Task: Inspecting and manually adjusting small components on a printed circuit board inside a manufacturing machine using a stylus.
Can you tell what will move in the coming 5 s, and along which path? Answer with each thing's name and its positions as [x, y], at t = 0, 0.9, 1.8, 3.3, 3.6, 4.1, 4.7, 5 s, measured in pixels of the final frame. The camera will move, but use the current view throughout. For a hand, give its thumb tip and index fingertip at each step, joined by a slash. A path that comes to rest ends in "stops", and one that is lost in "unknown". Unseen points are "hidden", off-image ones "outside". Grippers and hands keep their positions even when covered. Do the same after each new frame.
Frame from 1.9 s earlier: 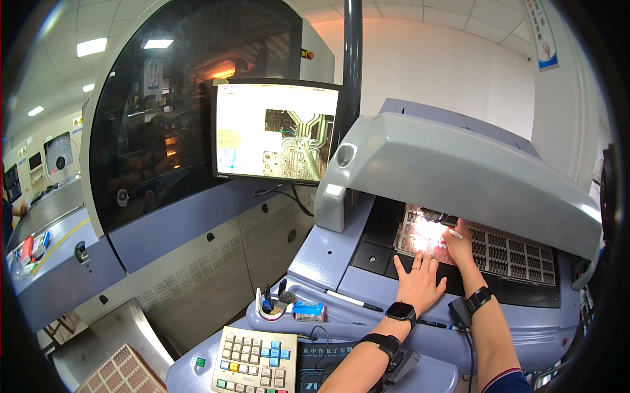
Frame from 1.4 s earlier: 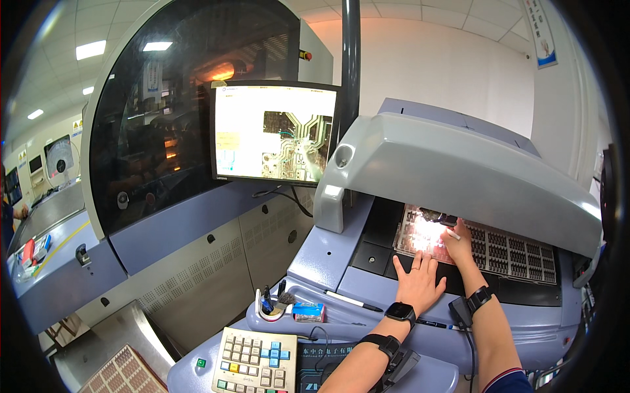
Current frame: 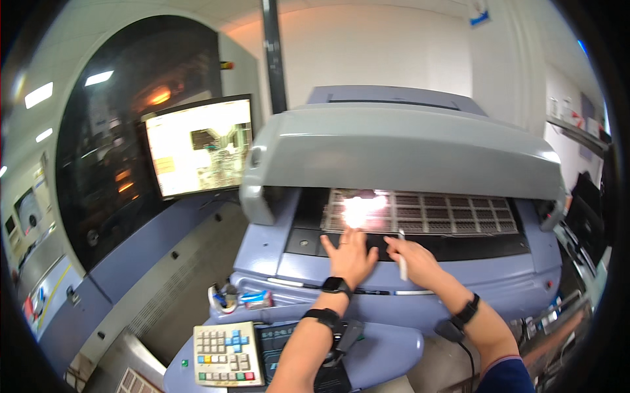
white pen-shaped stylus: [403, 255] [369, 222] [408, 289] [377, 367] [366, 372] hidden hidden hidden
left hand: [372, 250]/[360, 237] [376, 250]/[360, 233] [373, 247]/[359, 235] [187, 376]/[180, 365] [185, 373]/[178, 363] [183, 373]/[182, 365] stops
right hand: [390, 260]/[388, 244] [359, 221]/[361, 211] [393, 288]/[393, 284] [356, 370]/[355, 366] [355, 387]/[349, 381] [363, 392]/[344, 382] [356, 385]/[349, 377] [358, 382]/[351, 375]

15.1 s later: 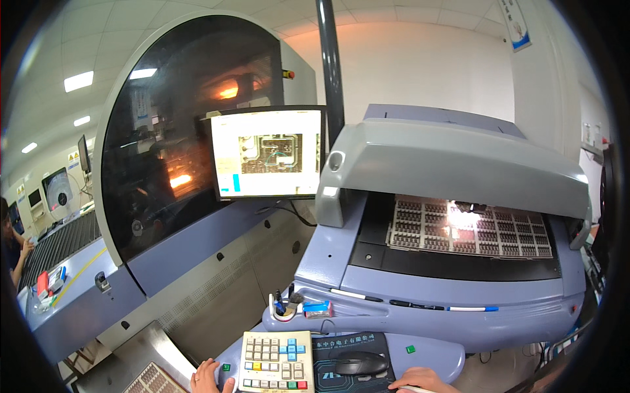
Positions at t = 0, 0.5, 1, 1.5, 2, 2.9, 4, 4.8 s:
white pen-shaped stylus: [413, 388] [447, 378] [496, 259] [481, 226] [483, 220] stops
left hand: [229, 380]/[215, 363] outside [474, 301]/[469, 284] [462, 264]/[453, 244] stops
right hand: [396, 392]/[391, 387] [429, 378]/[424, 373] [489, 258]/[488, 254] [476, 225]/[475, 219] [474, 217]/[475, 210] [473, 214]/[475, 209] [477, 215]/[479, 204] [477, 216]/[480, 204]

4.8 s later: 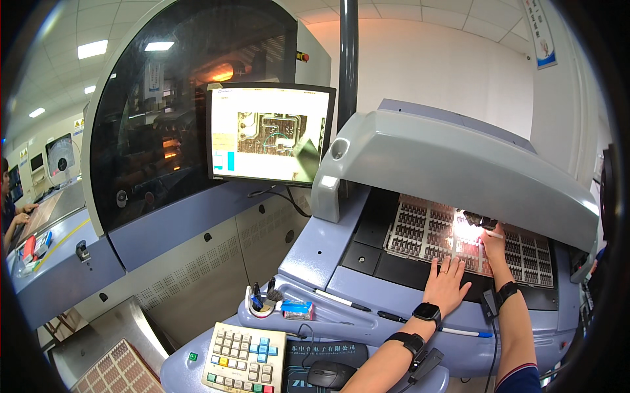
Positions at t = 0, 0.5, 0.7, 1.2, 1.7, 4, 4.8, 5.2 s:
right hand: [483, 232]/[487, 219] [481, 231]/[486, 220] [480, 232]/[486, 222] [481, 232]/[486, 225] [481, 231]/[485, 226] [480, 233]/[484, 230] [482, 235]/[482, 231] [481, 231]/[484, 221]

